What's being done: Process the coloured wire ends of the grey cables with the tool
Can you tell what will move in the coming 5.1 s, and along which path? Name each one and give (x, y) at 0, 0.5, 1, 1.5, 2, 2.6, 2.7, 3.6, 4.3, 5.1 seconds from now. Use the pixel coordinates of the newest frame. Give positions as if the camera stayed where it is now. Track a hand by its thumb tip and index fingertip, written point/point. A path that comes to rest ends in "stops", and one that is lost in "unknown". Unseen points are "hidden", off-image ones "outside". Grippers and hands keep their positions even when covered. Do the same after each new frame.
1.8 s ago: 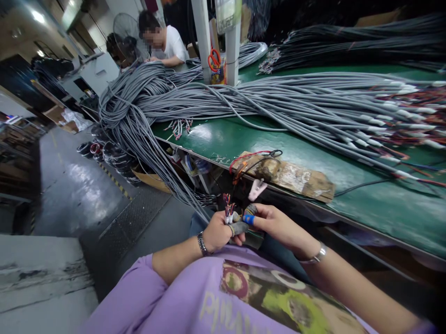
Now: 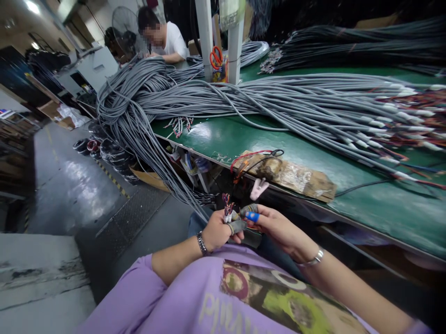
bunch of grey cables with coloured wire ends: (228, 214) (226, 215) (228, 206) (229, 202) (231, 203) (240, 217) (238, 216) (227, 203) (228, 210) (228, 211)
left hand: (251, 223)/(241, 228) (250, 222)/(242, 229) (255, 210)/(249, 220) (258, 205)/(250, 214) (259, 206)/(251, 215) (264, 230)/(253, 234) (263, 228)/(251, 233) (252, 201)/(248, 209) (251, 209)/(247, 218) (252, 212)/(247, 219)
right hand: (246, 214)/(245, 216) (246, 210)/(250, 215) (262, 183)/(253, 193) (270, 182)/(255, 193) (270, 180)/(250, 190) (247, 216)/(248, 220) (251, 213)/(252, 219) (271, 179)/(249, 191) (264, 192)/(254, 205) (261, 218)/(257, 214)

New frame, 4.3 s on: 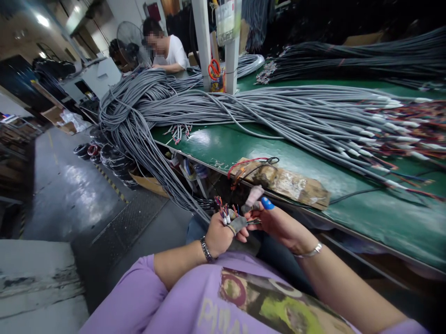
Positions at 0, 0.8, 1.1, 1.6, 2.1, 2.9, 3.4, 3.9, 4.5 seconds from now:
bunch of grey cables with coloured wire ends: (225, 216) (225, 217) (235, 225) (218, 217) (220, 220) (216, 212) (227, 208) (226, 211) (233, 221)
left hand: (247, 216)/(244, 225) (248, 219)/(243, 226) (258, 234)/(249, 237) (239, 217)/(237, 225) (240, 220)/(240, 229) (240, 212)/(237, 220) (253, 210)/(249, 217) (252, 213)/(247, 221) (257, 227)/(251, 236)
right hand: (259, 199)/(251, 212) (257, 225)/(253, 221) (246, 222)/(250, 228) (247, 219)/(251, 227) (237, 218)/(242, 224) (263, 197)/(255, 206) (265, 186)/(243, 197) unknown

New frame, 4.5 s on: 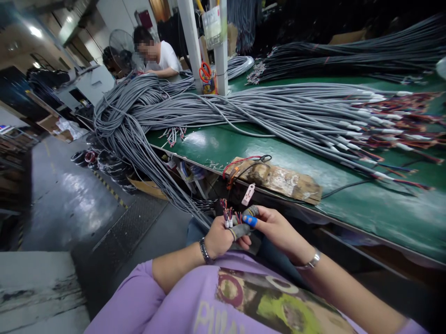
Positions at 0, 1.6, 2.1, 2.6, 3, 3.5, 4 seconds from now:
bunch of grey cables with coloured wire ends: (229, 221) (225, 209) (219, 210) (222, 211) (224, 220) (221, 217) (223, 221)
left hand: (252, 226)/(247, 234) (249, 211)/(245, 220) (242, 208)/(241, 216) (244, 209)/(240, 218) (247, 224)/(243, 232) (244, 219)/(241, 228) (245, 223)/(243, 232)

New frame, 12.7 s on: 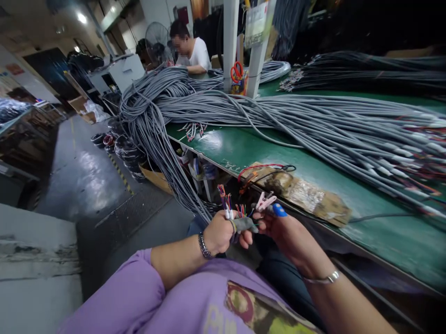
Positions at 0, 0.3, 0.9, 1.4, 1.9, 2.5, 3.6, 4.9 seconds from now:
left hand: (255, 219)/(253, 230) (253, 224)/(248, 236) (255, 229)/(249, 240) (251, 222)/(247, 237) (263, 215)/(258, 228) (261, 217)/(257, 230) (260, 213)/(258, 225) (255, 214)/(256, 227)
right hand: (274, 206)/(257, 214) (265, 220)/(254, 224) (251, 224)/(249, 224) (253, 222)/(253, 226) (275, 193)/(260, 201) (282, 192)/(259, 201) (275, 194)/(258, 202) (276, 193)/(262, 202)

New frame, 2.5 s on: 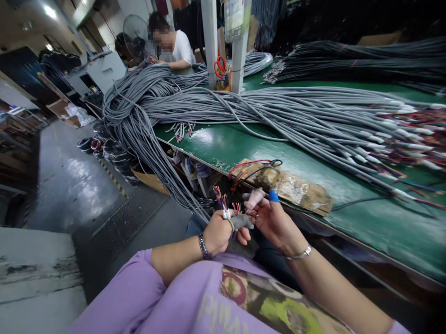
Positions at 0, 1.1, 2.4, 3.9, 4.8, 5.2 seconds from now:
left hand: (251, 216)/(249, 227) (250, 212)/(250, 223) (245, 213)/(248, 225) (251, 209)/(246, 220) (245, 209)/(240, 216) (246, 212)/(241, 219)

